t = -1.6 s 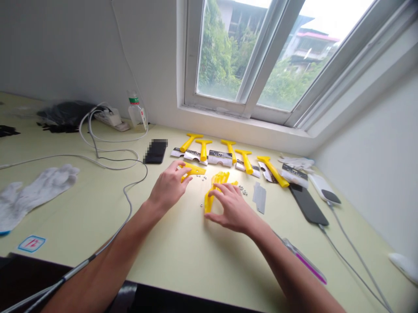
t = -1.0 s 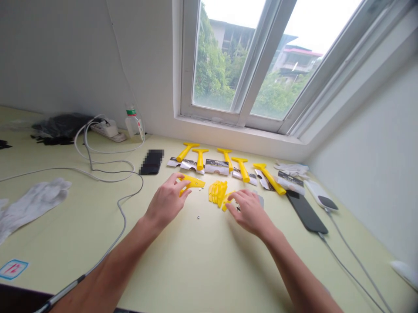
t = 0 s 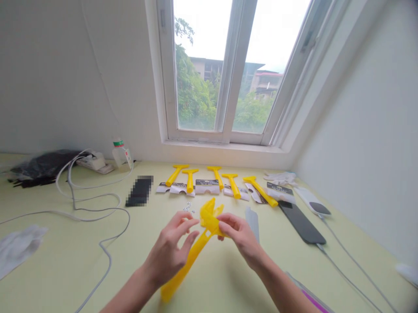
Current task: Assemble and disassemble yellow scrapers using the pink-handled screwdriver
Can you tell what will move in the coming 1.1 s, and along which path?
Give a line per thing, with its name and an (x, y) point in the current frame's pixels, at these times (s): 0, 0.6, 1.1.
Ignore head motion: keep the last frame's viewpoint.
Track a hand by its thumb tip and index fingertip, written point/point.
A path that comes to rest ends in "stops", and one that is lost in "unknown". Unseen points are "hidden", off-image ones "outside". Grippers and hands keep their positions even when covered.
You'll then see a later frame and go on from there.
yellow scraper handle: (190, 257) (239, 248) (229, 250)
left hand: (194, 231)/(200, 225) (193, 232)/(195, 241) (195, 214)/(200, 209)
right hand: (219, 222)/(216, 221) (237, 206)/(234, 203) (226, 215)/(227, 205)

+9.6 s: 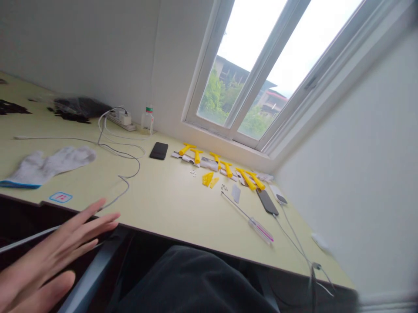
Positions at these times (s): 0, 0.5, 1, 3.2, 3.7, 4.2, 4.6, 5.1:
yellow scraper handle: (257, 181) (257, 181) (257, 181) (255, 176) (214, 170) (196, 166) (196, 168) (198, 170)
pink-handled screwdriver: (251, 222) (251, 222) (251, 222) (251, 222) (251, 222) (245, 213) (253, 218) (262, 217)
small metal screw: hidden hidden hidden hidden hidden hidden (217, 216) (222, 199)

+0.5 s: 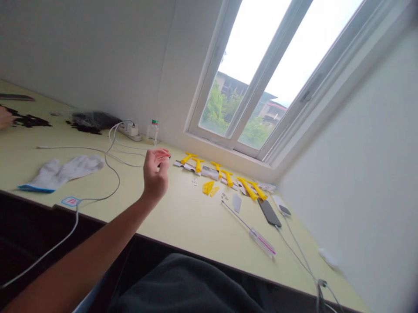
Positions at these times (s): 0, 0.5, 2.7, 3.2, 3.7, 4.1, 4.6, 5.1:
yellow scraper handle: (258, 190) (258, 190) (256, 186) (215, 179) (196, 174) (197, 176) (199, 178) (198, 179)
pink-handled screwdriver: (252, 231) (252, 231) (252, 231) (252, 231) (245, 223) (254, 229) (263, 228) (263, 228)
small metal screw: hidden hidden hidden hidden hidden (216, 224) (221, 207) (225, 194)
left hand: (169, 159)/(168, 155) (182, 160)/(186, 160) (187, 178)/(191, 179) (210, 181)/(212, 181) (202, 176)/(199, 177) (203, 178)/(201, 179) (204, 182)/(202, 182) (204, 182)/(202, 183)

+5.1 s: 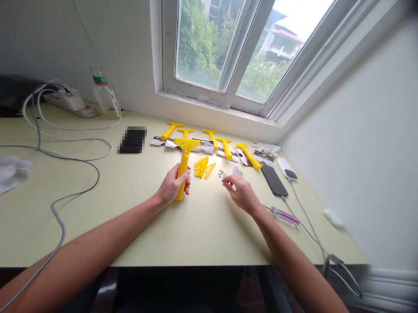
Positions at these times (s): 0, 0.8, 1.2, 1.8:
small metal screw: (223, 181) (230, 190) (225, 188) hidden
right hand: (224, 185)/(222, 186) (233, 193)/(231, 193) (227, 190)/(227, 192) (233, 186)/(229, 188)

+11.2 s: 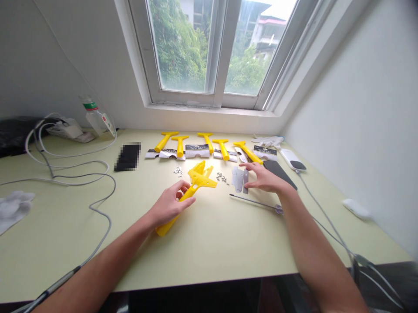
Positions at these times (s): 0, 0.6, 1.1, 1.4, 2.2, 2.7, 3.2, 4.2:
yellow scraper handle: (183, 201) (187, 216) (188, 223) (186, 220) (186, 219) (182, 224) (172, 235) (166, 229)
metal scraper blade: (246, 181) (232, 181) (217, 193) (213, 188) (214, 186) (210, 188) (200, 196) (190, 187)
left hand: (196, 197)/(190, 194) (198, 199)/(204, 189) (201, 205)/(209, 199) (198, 202)/(205, 195) (198, 201)/(204, 194) (197, 202)/(204, 197) (200, 192)/(198, 196) (189, 183)/(184, 193)
right hand: (245, 185)/(239, 167) (233, 173)/(232, 150) (211, 185)/(208, 162) (210, 187)/(208, 167) (212, 187)/(210, 166) (207, 190)/(205, 171) (197, 197)/(196, 179) (200, 184)/(203, 172)

